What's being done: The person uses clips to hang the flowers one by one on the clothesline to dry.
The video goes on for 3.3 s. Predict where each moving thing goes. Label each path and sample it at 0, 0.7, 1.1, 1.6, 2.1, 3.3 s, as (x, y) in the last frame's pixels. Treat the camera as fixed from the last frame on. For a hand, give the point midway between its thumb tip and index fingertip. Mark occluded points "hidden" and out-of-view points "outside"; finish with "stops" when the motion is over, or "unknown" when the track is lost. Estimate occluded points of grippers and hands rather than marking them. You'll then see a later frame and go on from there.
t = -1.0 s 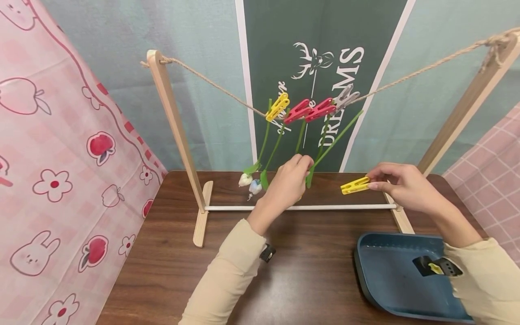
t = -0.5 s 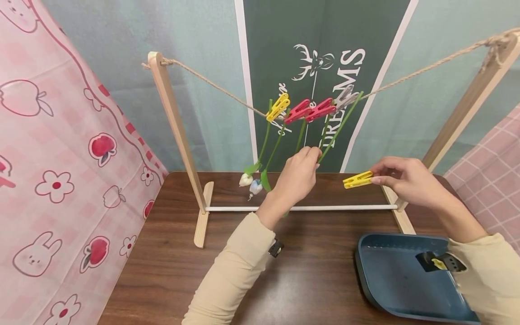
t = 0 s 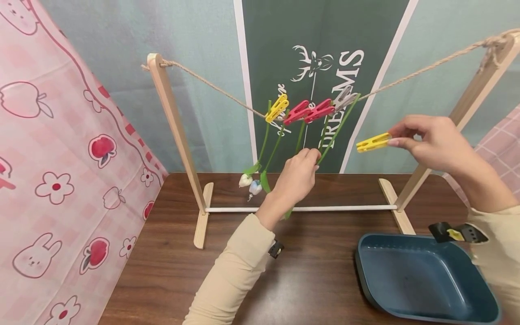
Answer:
yellow clothespin: (374, 143) (381, 90) (379, 88) (371, 98) (371, 100) (369, 94)
right hand: (399, 139) (411, 82) (410, 76) (400, 83) (400, 88) unknown

